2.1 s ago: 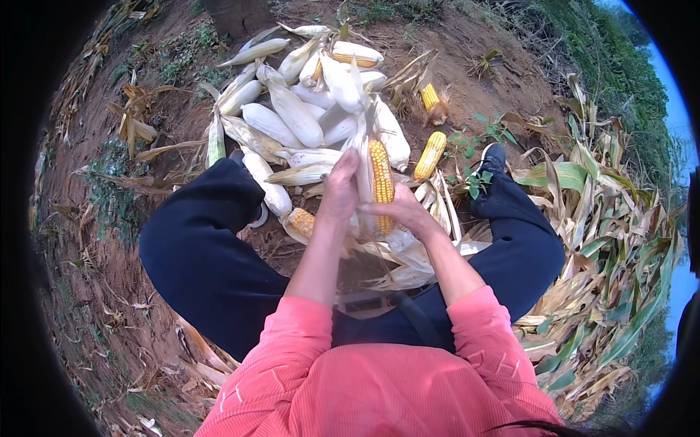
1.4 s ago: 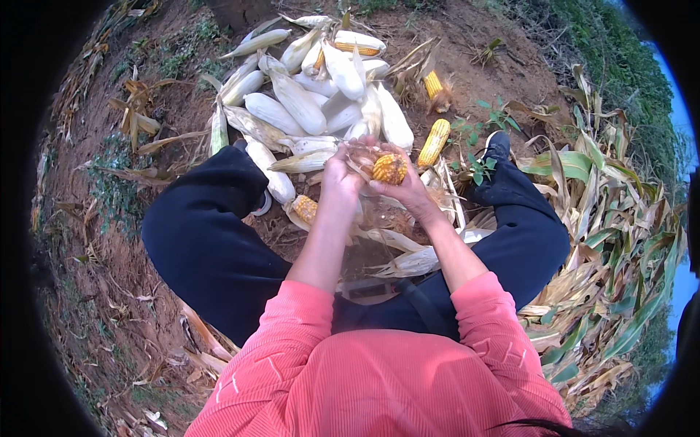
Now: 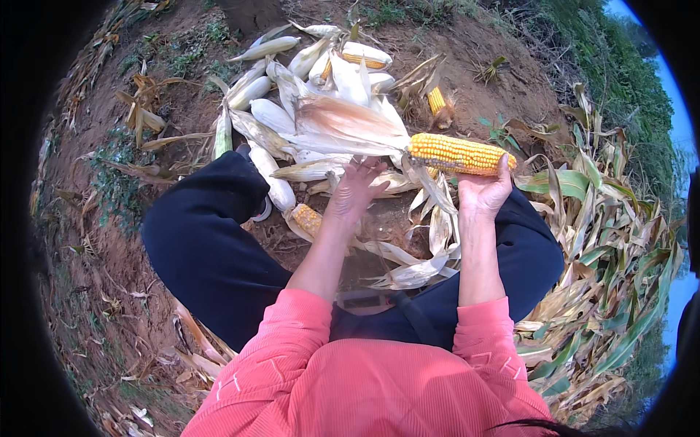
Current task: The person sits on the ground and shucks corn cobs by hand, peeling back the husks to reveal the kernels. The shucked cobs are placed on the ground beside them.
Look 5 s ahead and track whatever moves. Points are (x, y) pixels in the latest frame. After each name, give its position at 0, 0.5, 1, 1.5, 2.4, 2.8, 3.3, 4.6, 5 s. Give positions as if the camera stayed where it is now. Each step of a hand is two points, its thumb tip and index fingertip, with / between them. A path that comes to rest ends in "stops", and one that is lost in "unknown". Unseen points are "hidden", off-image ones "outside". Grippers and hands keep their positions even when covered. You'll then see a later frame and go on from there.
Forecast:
long yellow corn cob: (459, 154) (384, 188) (398, 236) (390, 245) (349, 189) (376, 194) (365, 206) (389, 217) (387, 227)
bunch of white corn husk: (348, 127) (293, 130) (415, 150) (434, 168) (279, 108) (289, 104) (316, 105) (348, 113) (339, 121)
left hand: (346, 163)/(366, 149) (362, 164)/(354, 155) (409, 219)/(403, 200) (400, 226)/(400, 205) (315, 146)/(319, 151) (332, 138)/(351, 145) (344, 141)/(353, 149) (376, 161)/(384, 165) (355, 151)/(363, 154)
right hand: (506, 156)/(492, 144) (448, 161)/(462, 153) (477, 133)/(484, 122) (474, 146)/(478, 139) (463, 192)/(469, 179) (400, 177)/(408, 163) (376, 188)/(370, 190) (396, 188)/(398, 177) (370, 233)/(368, 209)

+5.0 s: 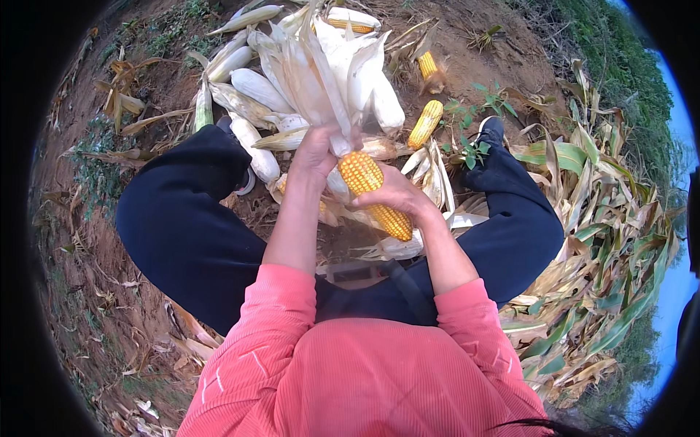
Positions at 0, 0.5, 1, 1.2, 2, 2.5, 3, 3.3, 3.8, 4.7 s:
long yellow corn cob: (375, 194) (356, 204) (424, 181) (416, 181) (406, 173) stops
small patchy orange corn cob: (323, 204) (323, 204) (323, 204) (323, 204) (306, 179) (294, 114) (319, 183) (313, 194) (335, 190) (335, 190)
plump ear of corn: (287, 131) (287, 131) (287, 131) (287, 131) (287, 131) (287, 131) (287, 131) (287, 131) (282, 114) (427, 152)
bunch of white corn husk: (323, 85) (270, 114) (369, 233) (359, 232) (349, 242) (354, 249) (438, 238) (438, 238) hidden hidden
loose pale husk leaves: (396, 247) (396, 247) (396, 247) (396, 247) (327, 177) (320, 231) (447, 240) (437, 230) stops
left hand: (340, 115)/(348, 118) (305, 119)/(300, 120) (340, 247)/(336, 236) (346, 245)/(343, 232) (305, 189)/(282, 189) (291, 128)/(273, 120) (332, 198)/(321, 184) (324, 192)/(312, 184) (312, 161)/(305, 163) (395, 118)/(402, 122)
right hand: (358, 202)/(355, 176) (351, 185)/(344, 185) (427, 161)/(439, 173) (419, 166)/(447, 165) (339, 202)/(335, 181) (348, 225)/(345, 225) (433, 206)/(430, 203) (412, 191)/(410, 183) (329, 144)/(332, 120) (403, 151)/(409, 137)

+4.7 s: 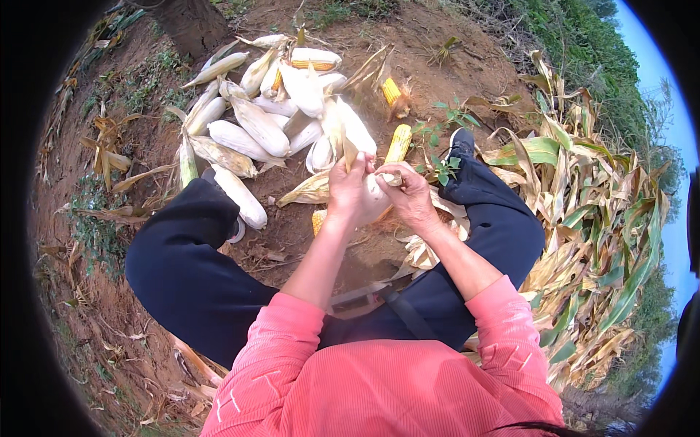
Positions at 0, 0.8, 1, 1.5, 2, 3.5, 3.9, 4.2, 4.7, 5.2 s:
plump ear of corn: (371, 194) (372, 183) (377, 184) (376, 185) (367, 187) (384, 199) (335, 177) (305, 172) (349, 178) (366, 157)
bunch of white corn husk: hidden hidden hidden hidden hidden (396, 152) (379, 177) (364, 200) (383, 251) (390, 244)
left hand: (363, 153)/(370, 155) (377, 160)/(377, 157) (378, 163)/(376, 160) (373, 160)/(372, 157) (355, 156)/(352, 152) (368, 160)/(376, 151) (292, 146)/(310, 144) (258, 146)/(274, 141) (323, 138)/(345, 133) (342, 148)/(344, 139)
right hand: (374, 183)/(378, 169) (387, 167)/(394, 161) (388, 165)/(395, 159) (389, 161)/(394, 152) (382, 171)/(382, 164) (407, 153)/(402, 142) (420, 154)/(417, 158) (375, 204)/(383, 210) (353, 213)/(354, 181) (362, 191)/(383, 167)

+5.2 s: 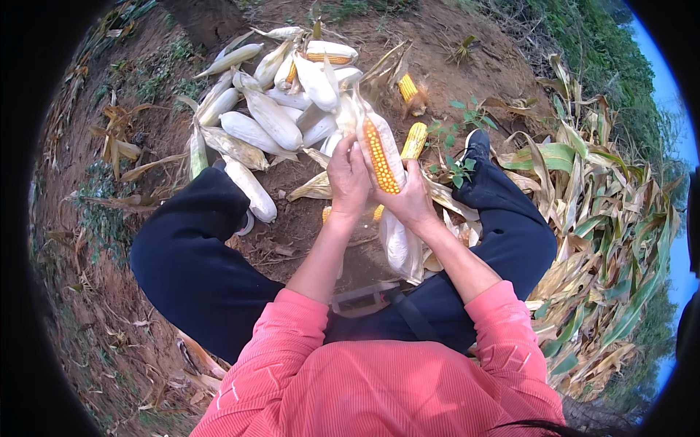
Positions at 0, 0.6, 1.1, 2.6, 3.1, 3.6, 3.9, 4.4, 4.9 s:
plump ear of corn: (381, 155) (371, 154) (370, 156) (374, 154) (374, 156) (381, 156) (391, 152) (388, 143) (368, 155)
bunch of white corn husk: (400, 245) (409, 247) (410, 249) (404, 245) (406, 244) (405, 244) (408, 242) (405, 237) (376, 233)
left hand: (356, 144)/(358, 135) (338, 130)/(341, 128) (334, 130)/(339, 132) (333, 127)/(339, 130) (342, 127)/(343, 129) (344, 140)/(351, 133) (360, 164)/(363, 160) (345, 149)/(339, 146) (393, 164)/(384, 144)
right hand: (375, 189)/(397, 165) (380, 193)/(401, 160) (378, 196)/(399, 161) (377, 196)/(390, 165) (378, 197)/(390, 165) (391, 199)/(382, 163) (398, 193)/(387, 158) (390, 180)/(397, 155) (404, 161)/(412, 141)

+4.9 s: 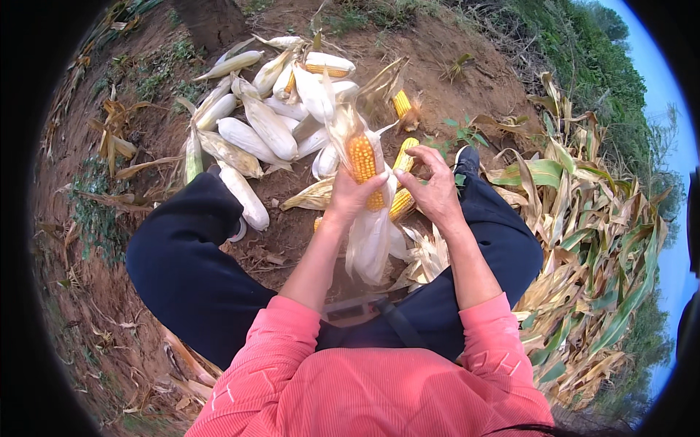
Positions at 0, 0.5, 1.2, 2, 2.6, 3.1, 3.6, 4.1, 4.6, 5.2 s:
plump ear of corn: (364, 167) (392, 176) (388, 177) (387, 177) (364, 174) (308, 156) (390, 165) (388, 186) (420, 156) (406, 167)
bunch of white corn husk: (370, 243) (362, 243) (362, 245) (360, 246) (371, 241) (344, 231) (358, 253) (368, 251) (343, 214) (359, 243)
tuft of brown corn silk: hidden hidden hidden hidden hidden hidden (397, 130) (393, 146) (469, 131) (430, 132)
left hand: (388, 177)/(380, 157) (407, 198)/(399, 170) (401, 201)/(395, 168) (400, 204)/(396, 171) (364, 172)/(372, 151) (290, 146)/(301, 136) (405, 181)/(394, 152) (370, 150)/(376, 147) (294, 167)/(300, 167) (403, 201)/(393, 160)
right hand: (399, 174)/(407, 155) (413, 156)/(413, 155) (409, 157)/(411, 155) (416, 157)/(416, 158) (431, 156)/(430, 153) (388, 224)/(389, 222) (388, 173)/(393, 150) (385, 187)/(388, 161) (442, 155)/(441, 133) (416, 173)/(418, 143)

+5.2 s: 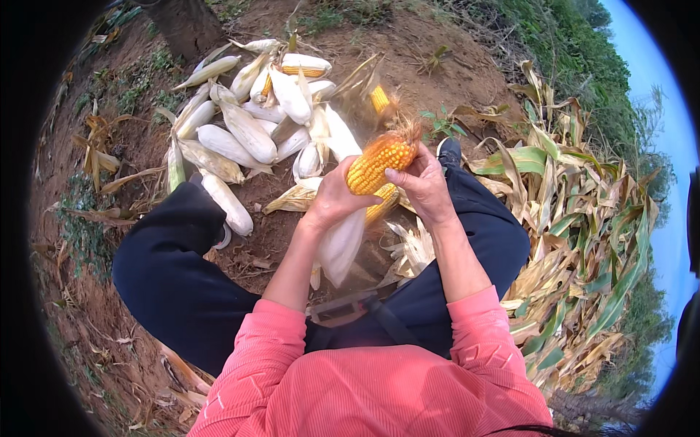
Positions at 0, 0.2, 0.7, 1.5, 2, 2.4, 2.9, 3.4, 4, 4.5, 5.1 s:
plump ear of corn: (382, 163) (378, 163) (388, 168) (253, 143) (276, 137) (283, 154) (373, 145) (370, 179) (372, 229) stops
ear of corn in brownish husk: (295, 198) (295, 198) (295, 198) (295, 198) (295, 198) (295, 198) (295, 198) (295, 198) (322, 190) (326, 198) (337, 181)
bunch of white corn husk: (340, 243) (339, 242) (336, 245) (308, 216) (316, 223) (315, 231) (359, 256) (336, 277) (360, 264) stops
tuft of brown corn silk: (404, 126) (402, 125) (419, 142) (440, 135) (418, 79) (384, 110) stops
left hand: (381, 197)/(368, 157) (372, 193)/(360, 161) (372, 190)/(360, 165) (282, 158)/(277, 154) (301, 162)/(289, 153) (311, 179)/(295, 165) (386, 196)/(372, 166) (392, 249)/(384, 240) (306, 207)/(299, 193) (293, 219)/(288, 209) (304, 209)/(297, 202)
right hand: (390, 168)/(392, 137) (399, 153)/(394, 132) (435, 139)/(417, 135) (451, 113)/(442, 113) (423, 73)/(422, 70) (383, 115)/(391, 109) (363, 148)/(363, 137) (355, 194)/(373, 170) (375, 241)/(382, 218) (374, 246)/(380, 224) (376, 239)/(378, 224)

